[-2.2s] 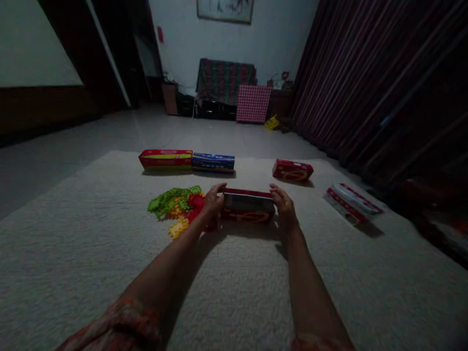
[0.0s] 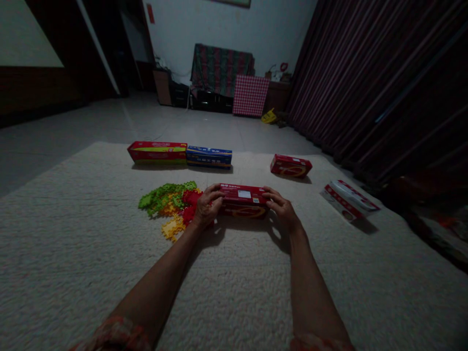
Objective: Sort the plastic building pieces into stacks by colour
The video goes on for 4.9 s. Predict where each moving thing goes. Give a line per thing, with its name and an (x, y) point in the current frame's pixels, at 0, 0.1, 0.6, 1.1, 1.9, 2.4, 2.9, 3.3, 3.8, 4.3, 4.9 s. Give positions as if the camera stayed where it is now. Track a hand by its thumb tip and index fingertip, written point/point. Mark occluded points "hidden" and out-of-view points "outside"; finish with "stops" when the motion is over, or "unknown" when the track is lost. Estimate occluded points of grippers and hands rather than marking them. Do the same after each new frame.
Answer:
dark red cardboard box: (243, 201) (243, 201) (237, 198) (248, 180) (255, 161) stops
blue cardboard box: (209, 156) (209, 156) (209, 156) (209, 156) (211, 158) (211, 156) (213, 160) (230, 173) (233, 178) stops
pile of red, yellow and green plastic pieces: (174, 207) (174, 207) (174, 207) (174, 207) (174, 207) (174, 207) (174, 207) (174, 207) (178, 206) (160, 210) (146, 210)
left hand: (221, 198)/(224, 197) (222, 196)/(224, 197) (221, 196)/(224, 198) (216, 166)/(221, 164) (204, 156)/(208, 151) (191, 155)/(192, 152) (193, 159)/(194, 153) (204, 168)/(209, 162) (215, 207)/(216, 197) (180, 203)/(186, 196) (177, 197)/(179, 195)
right hand: (266, 202)/(263, 197) (265, 203)/(262, 198) (249, 212)/(248, 201) (256, 185)/(250, 174) (255, 163)/(251, 153) (227, 165)/(230, 151) (227, 172)/(229, 160) (245, 187)/(247, 176) (225, 201)/(221, 194) (179, 193)/(180, 190) (202, 182)/(202, 173)

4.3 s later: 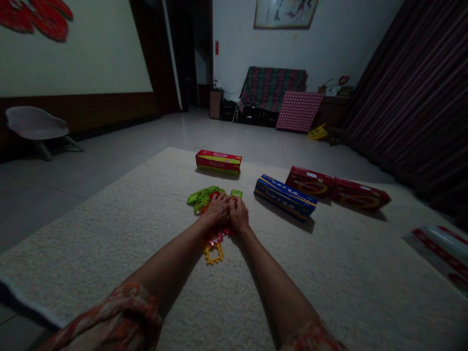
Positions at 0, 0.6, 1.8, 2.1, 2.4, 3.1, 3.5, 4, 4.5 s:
blue cardboard box: (285, 197) (285, 196) (269, 208) stops
pile of red, yellow and green plastic pieces: (214, 214) (204, 210) stops
left hand: (230, 211)/(235, 205) (228, 204)/(229, 202) (260, 208)/(256, 195) (255, 211)/(257, 195) (253, 207)/(255, 194) (251, 192)/(247, 183) (244, 188)/(242, 193) (244, 193)/(246, 189) (251, 198)/(248, 192)
right hand: (231, 201)/(230, 198) (253, 195)/(253, 186) (285, 213)/(280, 203) (287, 214)/(281, 200) (287, 213)/(283, 202) (297, 204)/(299, 194) (302, 193)/(312, 193) (299, 198)/(303, 191) (291, 205)/(293, 198)

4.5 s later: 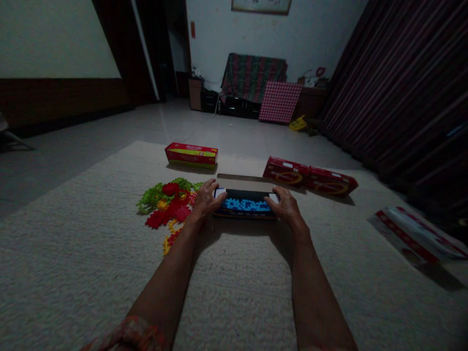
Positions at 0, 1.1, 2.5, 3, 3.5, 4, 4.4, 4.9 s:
blue cardboard box: (246, 204) (245, 203) (229, 194) (223, 188) (206, 179) (194, 168) (194, 163) (200, 164)
bunch of blue plastic pieces: (245, 205) (244, 204) (229, 196) (223, 196) (208, 191) (202, 210) stops
left hand: (224, 193)/(222, 187) (211, 190)/(214, 189) (198, 194)/(200, 178) (191, 190)/(194, 178) (176, 174)/(177, 167) (164, 168)/(163, 159) (164, 161)/(165, 153) (168, 160)/(168, 151)
right hand: (266, 197)/(268, 190) (278, 196)/(279, 190) (259, 199)/(259, 189) (258, 200)/(257, 195) (242, 190)/(242, 185) (231, 181)/(231, 175) (230, 175)/(230, 169) (237, 175)/(237, 168)

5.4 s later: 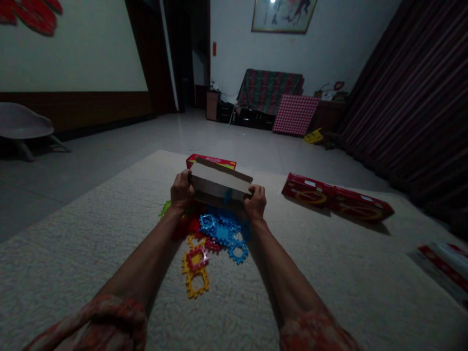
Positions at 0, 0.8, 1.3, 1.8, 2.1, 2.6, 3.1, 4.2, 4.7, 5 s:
blue cardboard box: (219, 189) (293, 230) (297, 240) (296, 240) (301, 243) (295, 241) (295, 241) (297, 237) (300, 239) (300, 240)
single blue plastic piece: (228, 196) (297, 236) (301, 245) (297, 242) (314, 236) (272, 223) hidden hidden hidden hidden
left hand: (187, 181)/(189, 172) (252, 210)/(257, 201) (260, 220)/(262, 212) (261, 221)/(262, 212) (261, 221)/(262, 211) (239, 199)/(237, 192) (235, 203)/(238, 196) (262, 221)/(257, 201) (261, 219)/(262, 197) (262, 218)/(266, 210)
right hand: (250, 198)/(250, 191) (329, 233)/(326, 224) (312, 235)/(312, 234) (290, 244)/(300, 243) (314, 242)/(313, 245) (274, 229)/(272, 224) (304, 218)/(300, 209) (329, 240)/(334, 224) (329, 236)/(347, 220) (344, 237)/(340, 231)

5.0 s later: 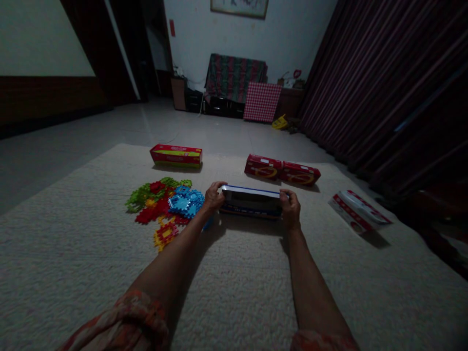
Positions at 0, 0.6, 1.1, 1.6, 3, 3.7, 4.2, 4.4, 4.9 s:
blue cardboard box: (251, 202) (250, 201) (249, 200) (250, 201) (230, 166) (221, 159) stops
left hand: (224, 192)/(227, 185) (225, 192)/(228, 187) (225, 195)/(227, 191) (225, 194)/(226, 196) (193, 175)/(197, 175) (170, 164)/(174, 163) (167, 159)/(170, 156) (164, 160)/(167, 160) (151, 155)/(148, 154)
right hand: (281, 194)/(281, 191) (277, 199)/(280, 197) (277, 202)/(280, 202) (277, 203)/(279, 205) (234, 170)/(234, 165) (226, 162)/(224, 159) (197, 157)/(195, 157) (197, 158)/(195, 159) (194, 167)/(196, 162)

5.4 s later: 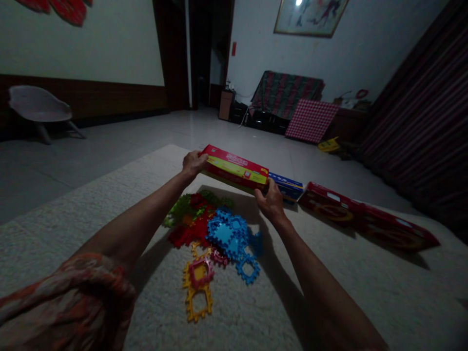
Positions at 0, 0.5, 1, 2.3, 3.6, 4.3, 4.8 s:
red and yellow-green cardboard box: (234, 170) (330, 262) (332, 291) (333, 302) (342, 305) (336, 288) (326, 286)
left hand: (205, 156)/(205, 157) (272, 221)/(265, 220) (274, 258)/(268, 228) (264, 275)/(273, 249) (274, 266)/(284, 259) (286, 208)/(277, 196) (266, 218)/(265, 200)
right hand: (257, 188)/(262, 178) (382, 279)/(372, 271) (369, 312)/(372, 289) (377, 326)/(357, 290) (379, 312)/(354, 282) (447, 269)/(417, 246) (366, 279)/(353, 259)

